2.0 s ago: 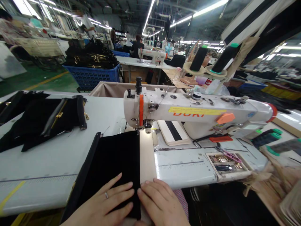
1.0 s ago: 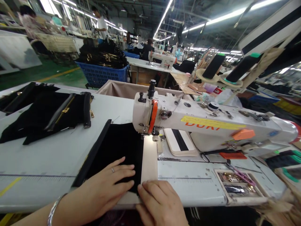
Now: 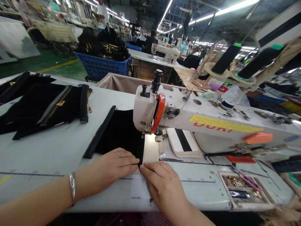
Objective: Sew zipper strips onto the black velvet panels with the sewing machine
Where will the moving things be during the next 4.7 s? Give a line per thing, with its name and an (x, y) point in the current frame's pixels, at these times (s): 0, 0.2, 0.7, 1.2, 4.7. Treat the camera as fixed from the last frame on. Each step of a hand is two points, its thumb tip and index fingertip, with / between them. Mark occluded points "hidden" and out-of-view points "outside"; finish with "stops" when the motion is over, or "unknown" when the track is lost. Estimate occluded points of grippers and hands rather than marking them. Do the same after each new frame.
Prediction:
black velvet panel with zipper: (119, 135) (120, 129) (123, 117) (123, 112) hidden
beige backing panel: (151, 148) (151, 144) (150, 139) (150, 137) hidden
beige backing panel with striped face: (183, 142) (183, 142) (183, 142) (183, 142) (140, 184)
left hand: (127, 170)/(139, 172) (129, 161)/(140, 162) (133, 144)/(140, 146) (134, 134)/(141, 137) (141, 155)/(146, 146)
right hand: (147, 177)/(140, 169) (147, 171)/(140, 163) (146, 158)/(142, 148) (147, 150)/(143, 141) unknown

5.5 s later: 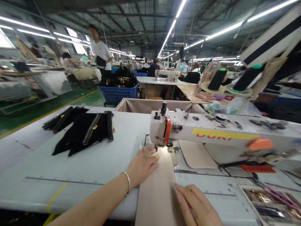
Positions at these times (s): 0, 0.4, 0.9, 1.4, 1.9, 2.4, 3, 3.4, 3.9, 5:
black velvet panel with zipper: (79, 132) (76, 128) (66, 125) (119, 202) (125, 199) (136, 201) (142, 192) (143, 191) (142, 190) (137, 192)
beige backing panel with striped face: (157, 188) (155, 182) (154, 187) (161, 194) (162, 197) (168, 202) (170, 198) stops
left hand: (157, 165)/(161, 157) (91, 135)/(89, 133) (81, 125)/(74, 128) (105, 168)/(114, 170) (137, 158)/(135, 152) (151, 157)/(149, 158) (151, 151)/(151, 150) (152, 165)/(158, 158) (152, 161)/(157, 155) outside
right hand: (176, 199)/(170, 187) (163, 169)/(158, 159) (164, 169)/(157, 160) (160, 167)/(156, 157) (161, 166)/(157, 156) (161, 165)/(157, 155) (157, 167)/(157, 153) (158, 167)/(157, 156) (159, 165)/(157, 154) outside

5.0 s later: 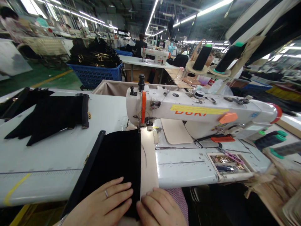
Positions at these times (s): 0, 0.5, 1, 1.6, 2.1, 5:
black velvet panel with zipper: (112, 169) (112, 163) (113, 149) (118, 134) (118, 123) hidden
beige backing panel with striped face: (149, 169) (147, 163) (147, 151) (146, 140) (146, 135) hidden
beige backing panel: (176, 132) (176, 132) (176, 132) (176, 132) (176, 132) (138, 173)
left hand: (122, 211)/(133, 206) (133, 172)/(143, 158) (131, 174)/(141, 168) (128, 161)/(138, 162) (130, 147)/(138, 147) (142, 164)/(147, 149)
right hand: (144, 203)/(139, 204) (144, 190)/(137, 196) (144, 177)/(138, 174) (140, 166)/(136, 159) (140, 154)/(138, 145) unknown

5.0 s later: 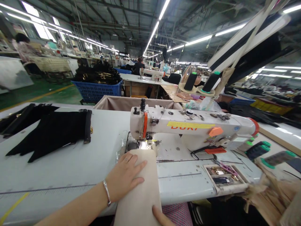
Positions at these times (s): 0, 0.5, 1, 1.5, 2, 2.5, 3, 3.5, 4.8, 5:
beige backing panel: (139, 188) (138, 181) (137, 179) (134, 180) (134, 180) (134, 176) (141, 185) (143, 186) (149, 182) (148, 181)
black velvet panel with zipper: (54, 131) (54, 131) (54, 131) (57, 127) (53, 125) (62, 154) (96, 193) (98, 196) (117, 191) (117, 191)
stack of black velvet zipper panels: (49, 143) (49, 143) (49, 143) (46, 138) (43, 133) (67, 130) (53, 151) stops
left hand: (142, 179)/(147, 163) (137, 163)/(141, 152) (132, 160)/(137, 151) (67, 130)/(69, 129) (77, 136)/(69, 133) (80, 142)/(82, 134) (113, 151)/(113, 148) (122, 150)/(123, 152) (135, 158)/(139, 151) (134, 158)/(139, 151)

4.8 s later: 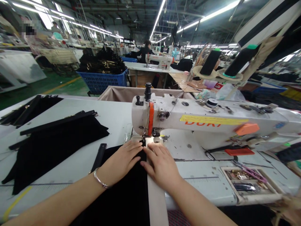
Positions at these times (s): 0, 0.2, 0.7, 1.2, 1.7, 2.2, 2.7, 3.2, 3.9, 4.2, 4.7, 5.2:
beige backing panel: (156, 190) (155, 189) (154, 175) (155, 188) (154, 180) (153, 166) (153, 157) (152, 150) (153, 148) (152, 147) (152, 145) (151, 142)
black velvet panel with zipper: (120, 191) (119, 190) (116, 181) (114, 191) (114, 185) (120, 163) (121, 149) (123, 140) (124, 137) (123, 136) (124, 131) (124, 126)
left hand: (140, 156)/(145, 148) (139, 155)/(145, 147) (128, 212)/(144, 188) outside (138, 191)/(150, 174) (140, 166)/(149, 156) (130, 187)/(145, 188) (132, 171)/(145, 172) (133, 167)/(145, 167) (133, 164)/(143, 166) (135, 157)/(143, 159) (135, 150)/(143, 151)
right hand: (143, 163)/(143, 149) (144, 162)/(144, 148) (146, 202)/(145, 182) outside (152, 219)/(144, 224) (153, 199)/(144, 191) (148, 191)/(144, 180) (150, 175)/(144, 168) (152, 171)/(145, 164) (151, 168)/(144, 161) (152, 162)/(144, 156) (151, 155)/(144, 148)

